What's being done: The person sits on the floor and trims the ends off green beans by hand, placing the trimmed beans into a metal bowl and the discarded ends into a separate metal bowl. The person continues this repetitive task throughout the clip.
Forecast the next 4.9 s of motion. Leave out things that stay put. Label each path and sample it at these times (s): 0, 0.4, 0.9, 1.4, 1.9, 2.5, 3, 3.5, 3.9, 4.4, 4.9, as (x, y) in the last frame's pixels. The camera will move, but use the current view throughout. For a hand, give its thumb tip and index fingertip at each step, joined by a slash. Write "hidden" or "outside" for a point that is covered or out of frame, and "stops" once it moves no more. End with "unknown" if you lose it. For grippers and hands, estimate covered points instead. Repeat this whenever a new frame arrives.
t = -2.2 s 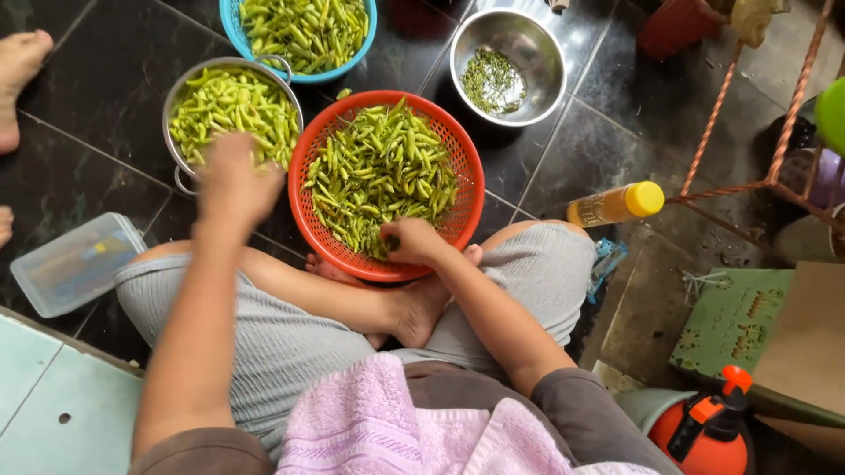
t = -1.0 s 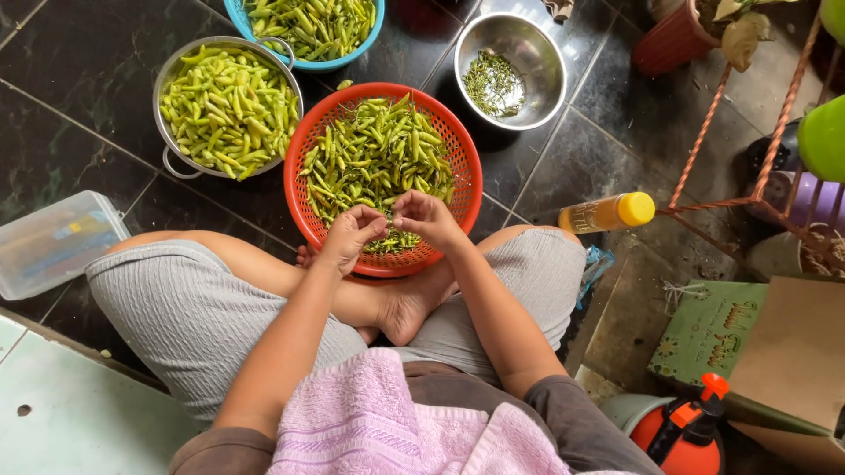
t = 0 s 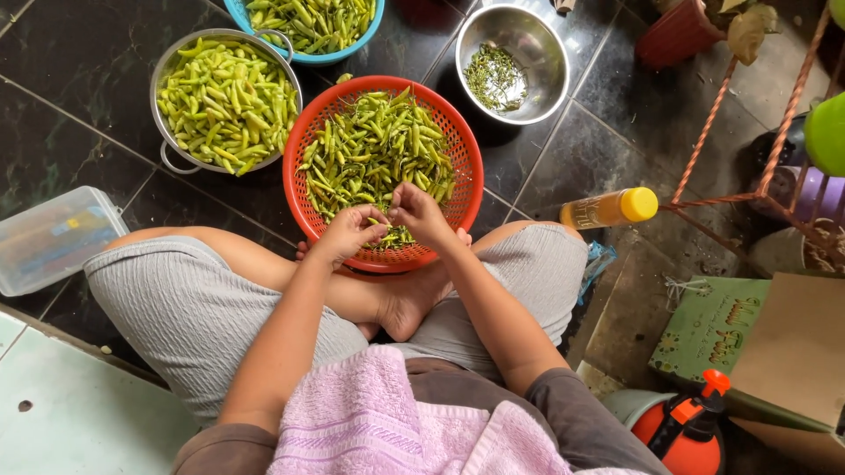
handful of trimmed green beans: (375, 222) (339, 196) (362, 213) (347, 200) (334, 200) (352, 209) (332, 196) (352, 207) (351, 208) (340, 197) (343, 203)
left hand: (388, 227)/(388, 220) (337, 185)/(343, 181) (380, 208)/(372, 201) (359, 191)/(360, 184) (346, 185)/(339, 185) (372, 202)/(373, 204) (334, 185)/(329, 184) (375, 199)/(370, 194) (377, 207)/(370, 201) (337, 181)/(346, 178) (361, 188)/(359, 187)
right hand: (389, 210)/(390, 204) (358, 228)/(369, 218) (384, 218)/(391, 210) (381, 201)/(382, 186) (360, 195)/(362, 188) (378, 199)/(377, 207) (373, 216)/(372, 212) (368, 194)/(362, 190) (367, 197)/(371, 198) (364, 225)/(374, 215) (372, 199)/(379, 188)

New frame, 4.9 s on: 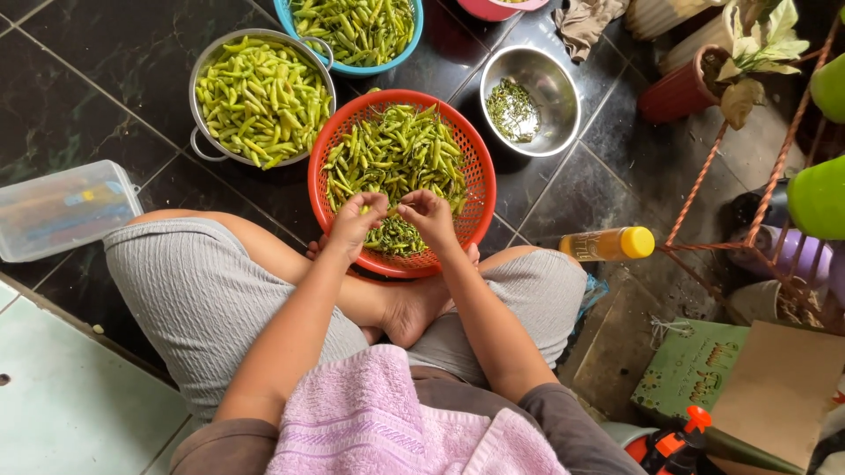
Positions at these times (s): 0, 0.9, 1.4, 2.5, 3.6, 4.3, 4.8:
handful of trimmed green beans: (366, 210) (358, 203) (367, 213) (352, 203) (373, 225) (256, 60) hidden
left hand: (386, 198)/(383, 196) (360, 189)/(365, 184) (391, 209)/(384, 202) (345, 183)/(348, 179) (390, 201)/(388, 203) (248, 33)/(252, 35) (287, 54)/(276, 53)
right hand: (394, 209)/(402, 200) (384, 217)/(390, 210) (393, 210)/(394, 205) (375, 202)/(380, 192) (401, 204)/(401, 207) (379, 168)/(375, 154) (389, 188)/(388, 175)

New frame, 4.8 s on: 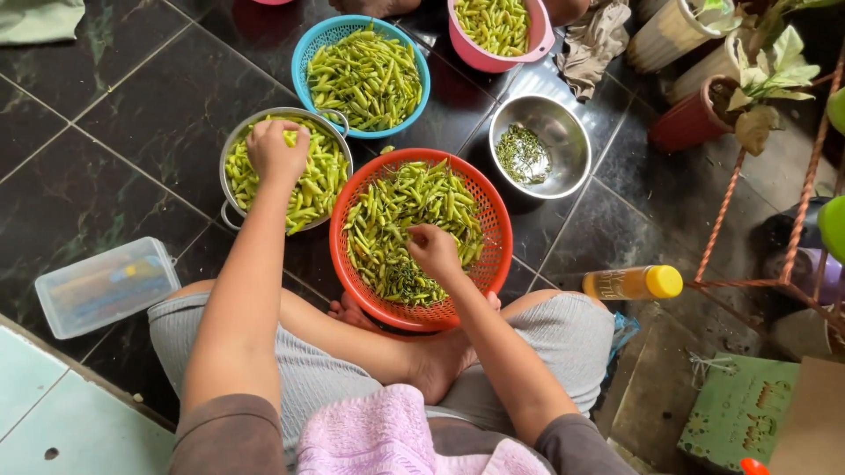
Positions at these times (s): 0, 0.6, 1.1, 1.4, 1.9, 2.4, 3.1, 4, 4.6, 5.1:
handful of trimmed green beans: hidden hidden hidden hidden hidden (391, 251) (370, 248) (377, 251) (383, 250) (391, 254)
left hand: (307, 131)/(297, 131) (434, 269)/(433, 265) (422, 273)/(428, 275) (424, 279)/(428, 282) (399, 267)/(404, 272) (408, 254)/(401, 243) (371, 231)/(374, 233) (390, 243)/(392, 233) (403, 243)/(396, 238) (405, 242)/(405, 243)
right hand: (407, 246)/(406, 234) (443, 255)/(444, 251) (432, 264)/(426, 269) (423, 273)/(425, 275) (400, 238)/(405, 229) (412, 245)/(420, 251) (409, 263)/(406, 255) (391, 257)/(398, 255) (416, 258)/(419, 253) (404, 245)/(406, 242)

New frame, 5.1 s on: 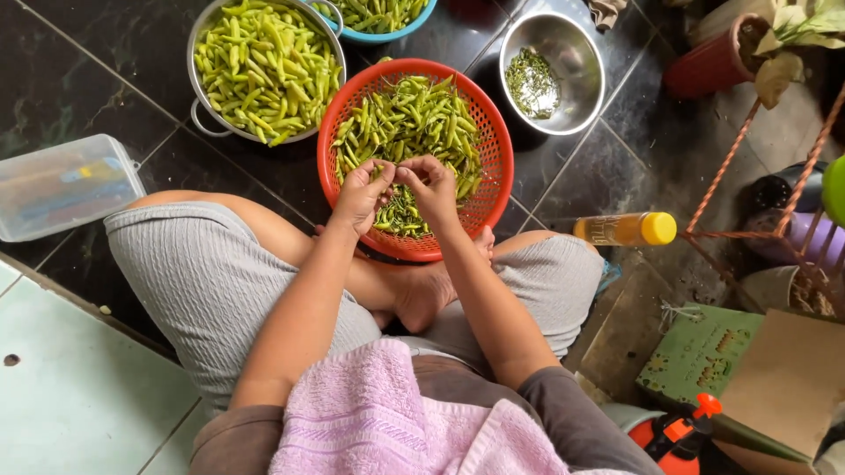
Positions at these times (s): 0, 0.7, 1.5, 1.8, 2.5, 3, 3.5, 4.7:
handful of trimmed green beans: (378, 178) (363, 182) (396, 204) (386, 198) (375, 184) (395, 204) (388, 200) (391, 198)
left hand: (394, 166)/(394, 168) (363, 160)/(368, 156) (419, 201)/(418, 199) (410, 188)/(413, 189) (374, 155)/(383, 158) (407, 178)/(413, 179) (403, 186)/(401, 183) (417, 200)/(412, 192)
right hand: (393, 168)/(395, 165) (405, 158)/(405, 157) (417, 188)/(418, 191) (401, 187)/(397, 176) (416, 154)/(409, 147) (431, 179)/(425, 171) (422, 187)/(426, 171) (424, 183)/(419, 188)

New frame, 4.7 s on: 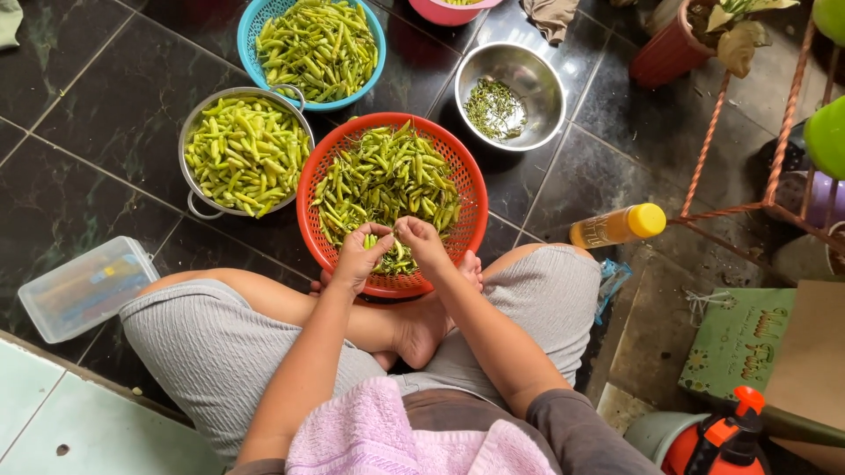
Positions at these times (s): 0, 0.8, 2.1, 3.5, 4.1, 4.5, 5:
handful of trimmed green beans: (371, 241) (361, 236) (356, 231) (320, 225) (342, 238) (372, 243) (350, 239)
left hand: (395, 238)/(391, 233) (383, 227)/(379, 224) (380, 224)/(374, 220) (303, 203)/(309, 204) (342, 209)/(339, 206) (387, 223)/(381, 222) (368, 220)/(367, 214)
right hand: (397, 223)/(393, 228) (378, 209)/(380, 209) (375, 210)/(377, 216) (366, 224)/(364, 211) (382, 237)/(381, 229) (384, 217)/(386, 217) (367, 215)/(367, 220)

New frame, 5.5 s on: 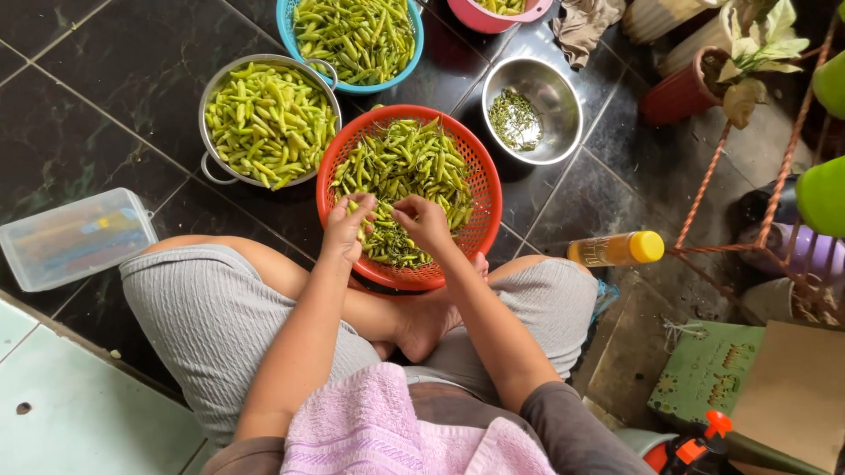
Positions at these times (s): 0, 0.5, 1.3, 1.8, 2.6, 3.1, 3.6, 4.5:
handful of trimmed green beans: (359, 222) (370, 224) (380, 231) (382, 232) (218, 84) hidden hidden hidden
left hand: (373, 196)/(366, 196) (382, 197)/(383, 196) (402, 215)/(401, 213) (404, 224)/(403, 221) (233, 72)/(229, 65) (319, 113)/(312, 93) (338, 183)/(315, 172) (329, 221)/(333, 231)
right hand: (390, 214)/(393, 208) (393, 192)/(394, 205) (410, 226)/(412, 218) (413, 220)/(413, 224) (423, 215)/(414, 208) (427, 217)/(423, 210) (412, 250)/(410, 242) (375, 236)/(359, 219)

